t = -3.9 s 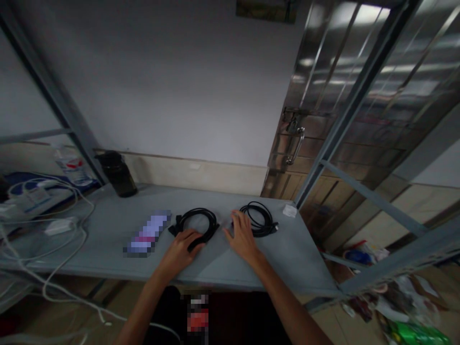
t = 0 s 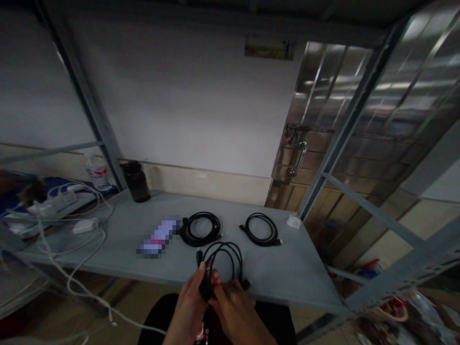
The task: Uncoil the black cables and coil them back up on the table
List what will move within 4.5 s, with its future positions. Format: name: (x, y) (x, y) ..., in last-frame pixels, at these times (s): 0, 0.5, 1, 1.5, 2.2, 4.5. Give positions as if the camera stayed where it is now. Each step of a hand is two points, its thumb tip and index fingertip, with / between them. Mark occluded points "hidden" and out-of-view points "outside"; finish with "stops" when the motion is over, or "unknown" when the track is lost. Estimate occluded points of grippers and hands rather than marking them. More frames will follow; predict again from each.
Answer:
black cable: (223, 265) (204, 223) (202, 223) (201, 224) (211, 216) (211, 216)
black cable: (260, 229) (260, 229) (260, 229) (260, 229) (263, 229) (264, 238)
thick coil of black cables: (201, 228) (201, 228) (201, 228) (200, 228) (209, 222) (209, 222)
left hand: (207, 263)/(214, 270) (196, 224)/(193, 227) (195, 224)/(189, 215) (205, 245)/(210, 235) (211, 236)/(214, 229) unknown
right hand: (209, 305)/(200, 291) (208, 247)/(204, 245) (211, 240)/(207, 232) (213, 240)/(212, 228) (251, 242)/(257, 244) (415, 261)/(403, 274)

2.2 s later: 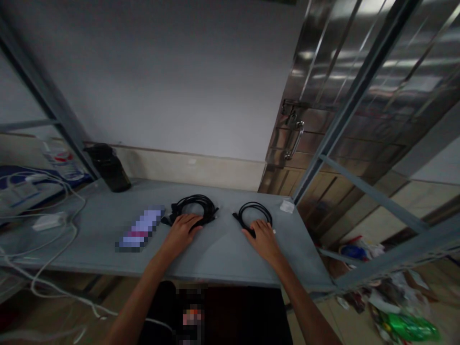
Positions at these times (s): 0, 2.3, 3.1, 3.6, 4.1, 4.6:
black cable: (254, 218) (255, 229) (212, 261) (228, 246) (238, 203) (201, 205)
right hand: (243, 230)/(250, 231) (427, 251)/(408, 262) (259, 276)/(250, 260) (209, 271)/(211, 259) (218, 214)/(222, 209) (185, 232)/(193, 219)

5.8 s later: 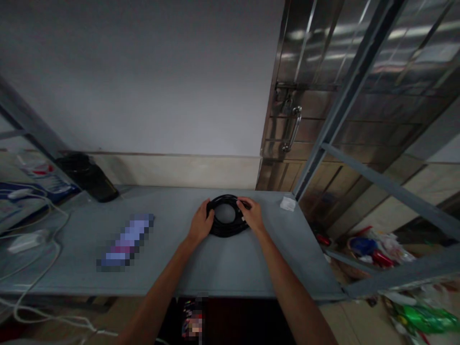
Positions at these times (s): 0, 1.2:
left hand: (213, 210)/(211, 200) (202, 202)/(205, 200)
right hand: (238, 201)/(236, 200) (248, 196)/(246, 199)

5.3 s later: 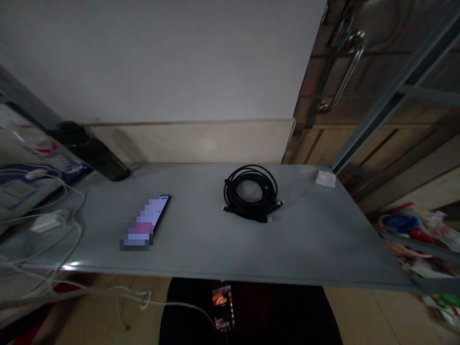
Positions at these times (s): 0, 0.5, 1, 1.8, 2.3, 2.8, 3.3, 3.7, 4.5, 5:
black cable: (251, 189) (251, 189) (251, 189) (278, 194) (277, 192) (277, 192) (275, 186) (273, 189) (275, 179) (279, 156)
thick coil of black cables: (251, 197) (251, 197) (251, 197) (275, 197) (271, 194) (273, 192) (279, 172) stops

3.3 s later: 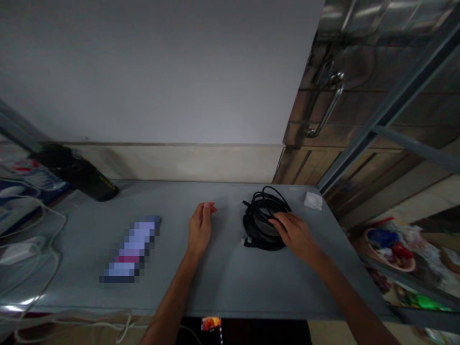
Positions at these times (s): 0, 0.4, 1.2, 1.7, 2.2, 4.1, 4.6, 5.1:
black cable: (267, 212) (266, 213) (268, 203) (271, 183) hidden (269, 162) (206, 201) (212, 203)
left hand: (208, 204)/(215, 206) (214, 205)/(218, 207) (226, 190)/(227, 193) (225, 190)/(227, 193) (221, 190)/(222, 192) (177, 186)/(182, 182) (184, 182)/(202, 186) (200, 191)/(186, 184)
right hand: (271, 222)/(270, 222) (255, 253)/(257, 227) (253, 222)/(259, 213) (262, 189)/(275, 197) unknown

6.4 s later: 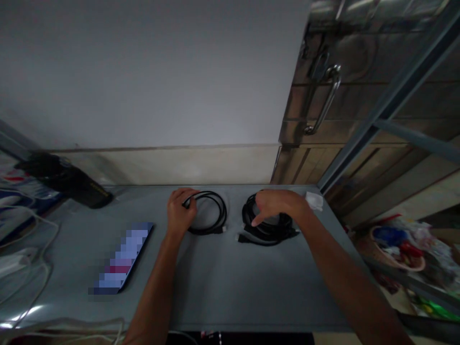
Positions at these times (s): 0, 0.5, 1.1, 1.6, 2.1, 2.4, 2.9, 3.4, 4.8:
black cable: (267, 215) (270, 187) (276, 140) (298, 126) (272, 134) (226, 178) (209, 200) (208, 197) (281, 149)
left hand: (194, 197)/(200, 192) (204, 198)/(206, 189) (232, 213)/(231, 198) (258, 225)/(258, 206) (253, 216)/(251, 219) (246, 208)/(244, 215) (240, 207)/(243, 210) (253, 220)/(248, 206) (247, 222)/(251, 206)
right hand: (254, 226)/(264, 214) (262, 186)/(263, 189) (298, 118)/(305, 130) (336, 106)/(337, 131) (295, 123)/(297, 138) (230, 175)/(240, 177) (213, 213)/(234, 207) (217, 209)/(230, 201) (280, 134)/(305, 136)

